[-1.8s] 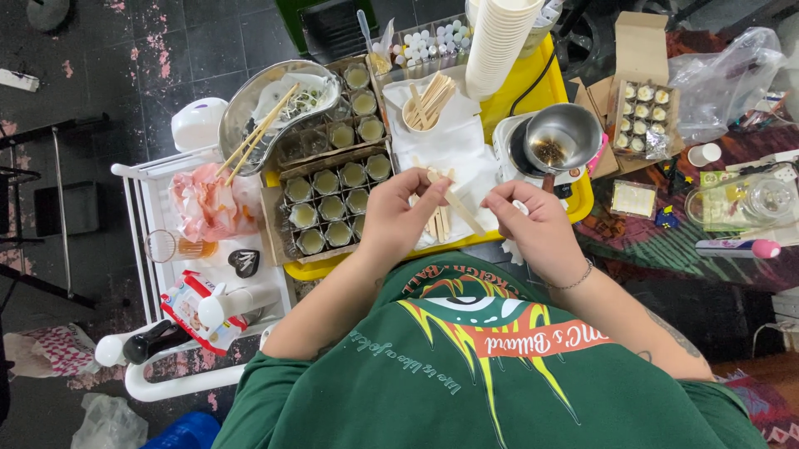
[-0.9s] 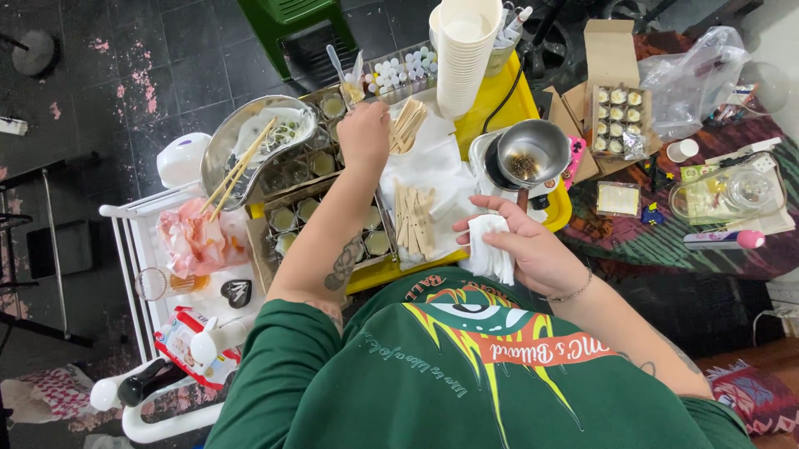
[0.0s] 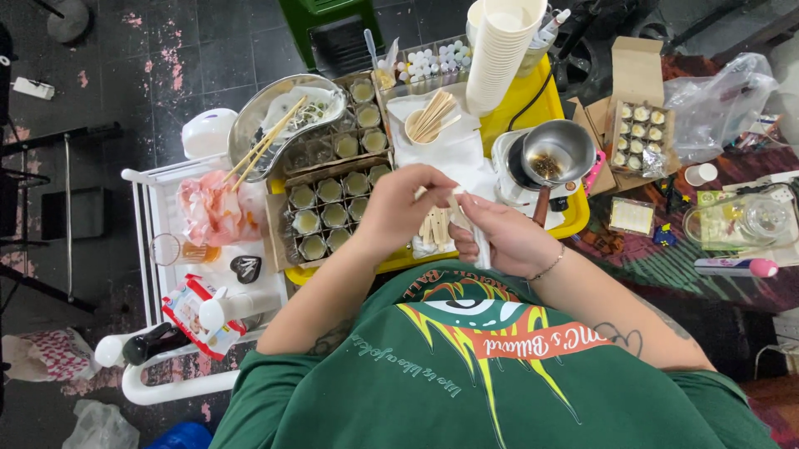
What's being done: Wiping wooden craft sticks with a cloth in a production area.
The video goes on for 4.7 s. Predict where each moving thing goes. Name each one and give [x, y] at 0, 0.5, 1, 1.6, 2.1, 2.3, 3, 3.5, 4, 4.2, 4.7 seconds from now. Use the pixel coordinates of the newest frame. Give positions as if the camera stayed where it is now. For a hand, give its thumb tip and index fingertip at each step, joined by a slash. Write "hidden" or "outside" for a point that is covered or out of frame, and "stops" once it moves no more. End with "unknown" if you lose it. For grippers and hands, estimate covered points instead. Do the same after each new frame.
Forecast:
white wiping cloth: [474, 234] [503, 216] [500, 232] [495, 234] [505, 235] [503, 225] [516, 228] [487, 217] [480, 235] [494, 217] [494, 210]
wooden craft stick: [454, 202] [476, 232] [506, 206] [495, 217] [442, 201] [442, 205] hidden hidden hidden hidden hidden
wooden craft stick: hidden hidden hidden hidden hidden hidden [445, 109] [464, 179] [469, 203] [496, 183] [505, 170]
left hand: [447, 190]/[450, 184] [464, 234]/[466, 217] [472, 251]/[464, 234] [491, 202]/[490, 181] [448, 167]/[435, 168] [445, 195]/[436, 190] [452, 133]/[456, 129] [451, 146]/[449, 137] [460, 202]/[462, 189] [452, 193]/[451, 160] [475, 227]/[473, 225]
right hand: [465, 196]/[446, 208] [511, 174]/[497, 160] [548, 174]/[477, 184] [526, 186]/[468, 206] [514, 196]/[485, 201] [494, 217]/[491, 193] [519, 208]/[498, 198] [482, 203]/[466, 191] [476, 181]/[457, 209] [499, 166]/[475, 174] [531, 150]/[493, 155]

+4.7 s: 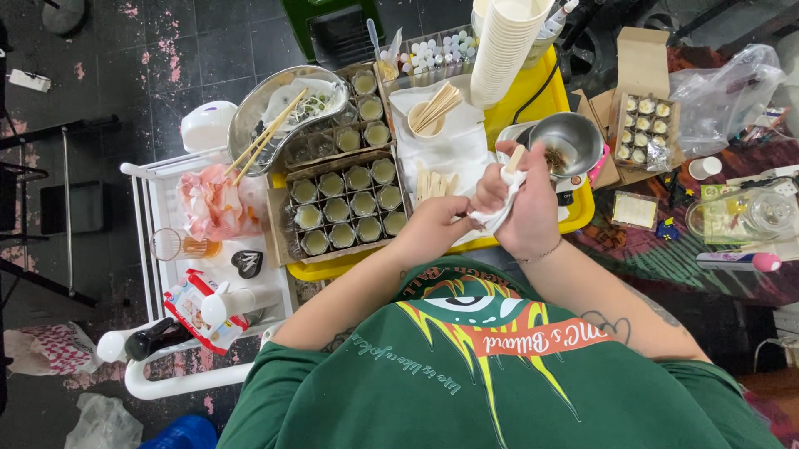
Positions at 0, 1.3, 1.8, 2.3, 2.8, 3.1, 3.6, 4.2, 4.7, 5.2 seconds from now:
white wiping cloth: [501, 206] [493, 228] [516, 221] [526, 227] [525, 228] [524, 232] [521, 235] [512, 231] [511, 234] [502, 227]
wooden craft stick: [512, 165] [440, 160] [430, 188] hidden hidden hidden hidden hidden hidden hidden
bunch of wooden craft sticks: hidden hidden hidden hidden hidden [442, 100] [404, 102] [419, 130] [421, 128] [423, 125]
left hand: [480, 223]/[477, 220] [430, 128]/[425, 137] [438, 154]/[420, 157] [455, 116]/[452, 94] [443, 106]/[450, 81] [436, 102]/[437, 81] [387, 77]/[391, 68] [420, 123]/[410, 126] [422, 151]/[423, 152] [431, 140]/[419, 134]
right hand: [540, 144]/[500, 149] [468, 226]/[469, 228] [506, 205]/[492, 187] [517, 208]/[500, 196] [513, 211]/[496, 200] [510, 214]/[494, 204] [507, 216]/[491, 206] [499, 211]/[484, 202] [503, 213]/[501, 205] [510, 195]/[495, 194]

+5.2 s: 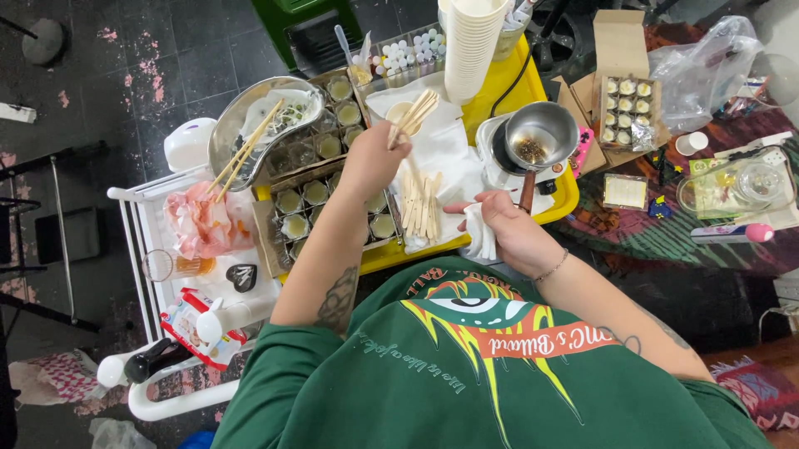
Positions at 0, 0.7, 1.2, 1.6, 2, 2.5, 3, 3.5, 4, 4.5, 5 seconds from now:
white wiping cloth: [479, 232] [477, 241] [482, 218] [507, 192] [498, 208] [491, 240] [499, 235] [499, 210] [501, 204] [491, 206] [477, 217]
bunch of wooden craft sticks: [395, 136] [431, 186] [422, 182] [454, 219] [446, 198] [425, 145] [429, 164] [425, 171] [427, 193] [423, 191] [417, 180]
wooden craft stick: [412, 168] [461, 205] [484, 186] [489, 202] [504, 174] [465, 176] [440, 201] hidden hidden hidden hidden
left hand: [404, 151]/[391, 146] [456, 195]/[453, 188] [444, 175]/[448, 154] [477, 236]/[466, 236] [473, 229]/[456, 216] [454, 143]/[454, 145] [442, 164]/[434, 168] [433, 156]/[434, 147] [427, 162]/[438, 153] [431, 158]/[435, 171] [436, 157]/[433, 169]
right hand: [485, 201]/[470, 200] [467, 182]/[453, 204] [484, 167]/[460, 167] [524, 144]/[513, 134] [553, 149]/[484, 149] [497, 190]/[469, 187] [493, 205]/[478, 188] [492, 186]/[499, 165] [488, 183]/[485, 166] [474, 193]/[474, 169] [466, 206]/[466, 181]

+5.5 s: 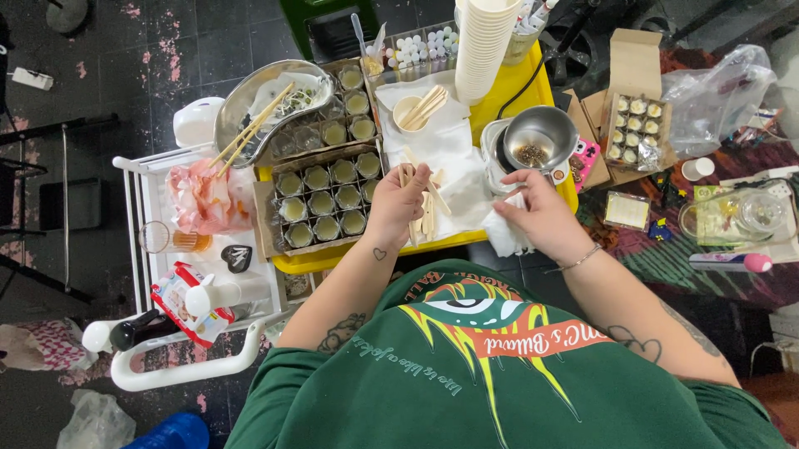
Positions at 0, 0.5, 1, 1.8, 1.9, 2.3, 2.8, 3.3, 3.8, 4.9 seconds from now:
white wiping cloth: [504, 226] [481, 228] [477, 244] [478, 225] [488, 211] [486, 220] [476, 240] [493, 227] [491, 218] [482, 223]
bunch of wooden craft sticks: [407, 181] [440, 180] [449, 196] [429, 194] [436, 206] [448, 216] [438, 184] [432, 164] [419, 151] [438, 187]
wooden craft stick: [431, 187] [468, 190] [465, 200] [477, 206] [478, 207] [513, 176] [467, 202] [446, 191] hidden hidden
small steel saucepan with wooden handle: [541, 140] [561, 133] stops
left hand: [423, 165]/[423, 177] [461, 181]/[459, 178] [466, 208]/[464, 202] [448, 188]/[442, 181] [451, 205]/[452, 206] [460, 229]/[454, 223] [468, 193]/[469, 191] [448, 168]/[437, 168] [434, 154]/[429, 144] [439, 162]/[455, 161]
right hand: [497, 208]/[503, 186] [472, 208]/[481, 187] [480, 186]/[467, 217] [492, 172]/[475, 167] [511, 158]/[496, 148] [544, 156]/[484, 158] [507, 173]/[447, 187] [493, 208]/[494, 181] [492, 207]/[485, 181] [481, 212]/[474, 189]

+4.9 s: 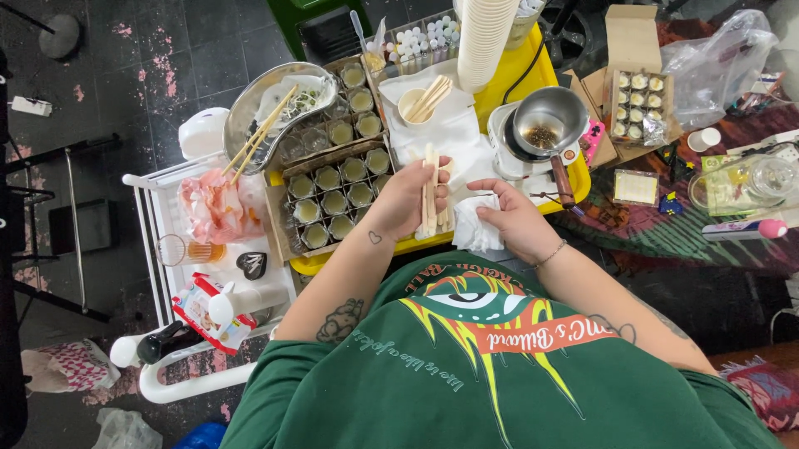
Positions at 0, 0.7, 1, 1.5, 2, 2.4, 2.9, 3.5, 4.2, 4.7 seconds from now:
white wiping cloth: [477, 223] [473, 220] [469, 217] [483, 228] [509, 186] [497, 201] [482, 229] [486, 218] [474, 217] [464, 222]
bunch of wooden craft sticks: [429, 190] [424, 189] [424, 178] [457, 184] [453, 199] [458, 201] [438, 155] [421, 160] [421, 184] [425, 175]
wooden craft stick: hidden [438, 182] [445, 173] [478, 189] [479, 185] [520, 161] [471, 188] [433, 198] hidden hidden
left hand: [429, 164]/[446, 162] [443, 167]/[457, 171] [443, 160]/[451, 168] [476, 197]/[476, 190] [470, 211]/[466, 208] [473, 210]/[473, 211] [471, 168]/[473, 172] [442, 171]/[424, 166] [433, 161]/[442, 160] [450, 164]/[450, 177]
right hand: [475, 212]/[466, 190] [471, 209]/[462, 186] [468, 209]/[460, 187] [485, 167]/[480, 205] [529, 134]/[519, 123] [569, 137]/[490, 139] [508, 167]/[449, 187] [480, 208]/[475, 185] [471, 207]/[466, 190] [460, 210]/[455, 196]

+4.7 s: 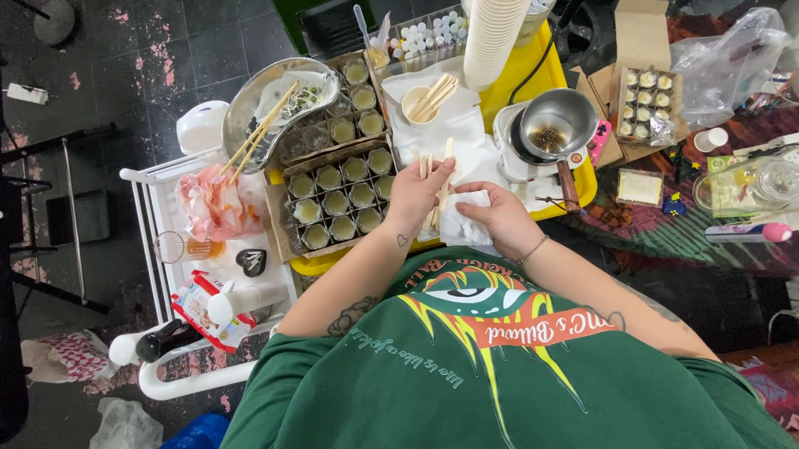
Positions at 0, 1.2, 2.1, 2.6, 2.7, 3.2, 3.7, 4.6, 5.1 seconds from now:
white wiping cloth: [464, 218] [499, 199] [495, 208] [500, 236] [505, 237] [508, 203] [495, 207] [537, 203] [508, 210]
bunch of wooden craft sticks: [426, 171] [442, 186] [447, 174] [401, 142] [403, 146] [403, 155] [409, 160] [427, 156] [418, 188]
wooden craft stick: [446, 172] [476, 189] [491, 181] [452, 170] [451, 177] [452, 188] [455, 195] [443, 198] hidden
left hand: [451, 160]/[450, 173] [454, 186]/[457, 188] [469, 175]/[471, 159] [430, 131]/[430, 137] [430, 138]/[430, 142] [432, 151]/[434, 154] [436, 155]/[439, 160] [438, 156]/[427, 161] [422, 159]/[418, 164]
right hand: [460, 207]/[456, 192] [514, 146]/[500, 132] [537, 144]/[459, 165] [473, 206]/[467, 219] [482, 190]/[470, 202] [479, 195]/[480, 195] [467, 202]/[470, 205] [523, 196]/[533, 197] [485, 215]/[494, 198]

